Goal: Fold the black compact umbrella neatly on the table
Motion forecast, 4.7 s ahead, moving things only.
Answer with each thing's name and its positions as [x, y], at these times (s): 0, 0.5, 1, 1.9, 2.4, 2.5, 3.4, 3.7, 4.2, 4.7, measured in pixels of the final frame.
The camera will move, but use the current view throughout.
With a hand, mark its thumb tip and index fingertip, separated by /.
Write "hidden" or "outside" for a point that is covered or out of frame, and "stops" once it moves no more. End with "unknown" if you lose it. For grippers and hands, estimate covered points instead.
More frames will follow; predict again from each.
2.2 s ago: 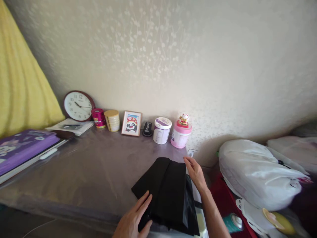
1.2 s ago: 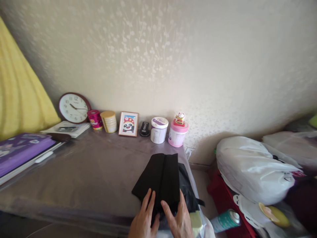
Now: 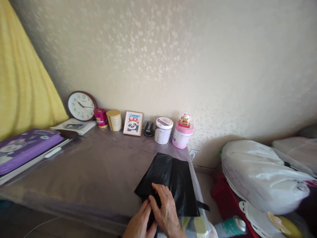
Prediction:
left hand: [152, 219]/[156, 200] [162, 200]/[169, 190] [166, 177]/[173, 174] [156, 162]/[154, 160] [152, 162]/[152, 165] [151, 163]/[149, 166] [143, 168]/[145, 167] [164, 174]/[168, 167] [154, 162]/[156, 157] [158, 182]/[163, 175]
right hand: [154, 197]/[152, 185] [149, 202]/[145, 195] [150, 206]/[143, 196] [151, 205]/[145, 191] [150, 203]/[147, 192] [150, 203]/[147, 192] [150, 204]/[145, 195] [150, 205]/[144, 194] [150, 204]/[145, 196] [149, 208]/[145, 194]

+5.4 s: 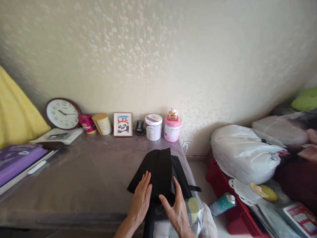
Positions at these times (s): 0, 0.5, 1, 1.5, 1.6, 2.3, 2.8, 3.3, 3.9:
left hand: [150, 185]/[150, 173] [149, 187]/[150, 176] [149, 189]/[153, 182] [137, 183]/[141, 176] [133, 177]/[138, 171] [135, 178]/[136, 170] [160, 166]/[165, 162] [158, 158]/[161, 153] [160, 175]/[164, 170]
right hand: [164, 194]/[174, 178] [161, 186]/[159, 174] [150, 188]/[150, 174] [146, 199]/[141, 184] [146, 200]/[141, 185] [147, 200]/[139, 190] [148, 199]/[139, 191] [148, 198]/[140, 190] [145, 200]/[139, 189]

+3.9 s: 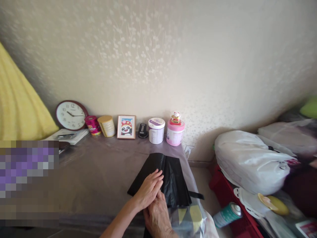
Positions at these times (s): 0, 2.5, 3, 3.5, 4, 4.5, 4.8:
right hand: [146, 205]/[140, 194] [148, 200]/[143, 189] [152, 204]/[149, 185] [152, 204]/[144, 185] [153, 205]/[143, 186] [148, 203]/[140, 189] [149, 205]/[140, 191]

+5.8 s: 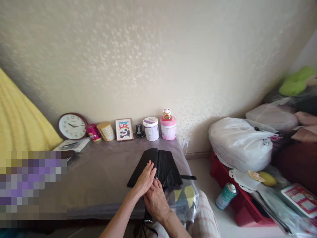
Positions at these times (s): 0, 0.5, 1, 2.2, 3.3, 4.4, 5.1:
black compact umbrella: [158, 170] [157, 171] [156, 173] [150, 173] [152, 176] [154, 172] [154, 172]
left hand: [154, 171]/[154, 165] [157, 189]/[147, 170] [150, 194]/[147, 169] [140, 192]/[129, 173] [148, 203]/[139, 180] [150, 203]/[147, 188] [143, 188]/[149, 183]
right hand: [144, 194]/[139, 185] [173, 182]/[169, 179] [173, 184]/[169, 183] unknown

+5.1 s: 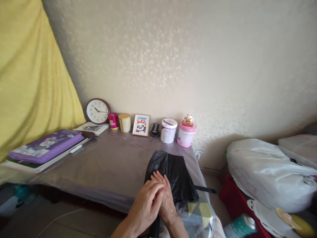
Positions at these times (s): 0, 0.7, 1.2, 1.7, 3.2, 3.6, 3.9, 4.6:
left hand: [162, 191]/[167, 187] [166, 172]/[169, 166] [160, 157]/[162, 152] [160, 177]/[164, 172] [157, 202]/[154, 179] [157, 202]/[158, 187] [159, 201]/[160, 190] [152, 185]/[157, 185]
right hand: [154, 189]/[149, 177] [148, 194]/[144, 188] [146, 201]/[141, 199] [147, 203]/[141, 200] [165, 180]/[164, 170] [155, 186]/[158, 171] [151, 191]/[151, 176] [151, 197]/[144, 187]

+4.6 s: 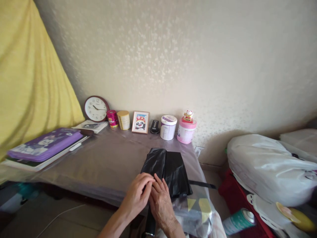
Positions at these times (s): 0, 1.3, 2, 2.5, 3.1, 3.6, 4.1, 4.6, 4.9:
left hand: [151, 182]/[156, 181] [160, 174]/[164, 169] [158, 196]/[156, 175] [156, 199]/[155, 176] unknown
right hand: [150, 193]/[143, 184] [151, 196]/[143, 186] [185, 183]/[189, 173] [175, 185]/[179, 175] [177, 179]/[175, 176] [169, 174]/[165, 172] [161, 172]/[157, 167] [152, 185]/[160, 169] [156, 179]/[164, 170]

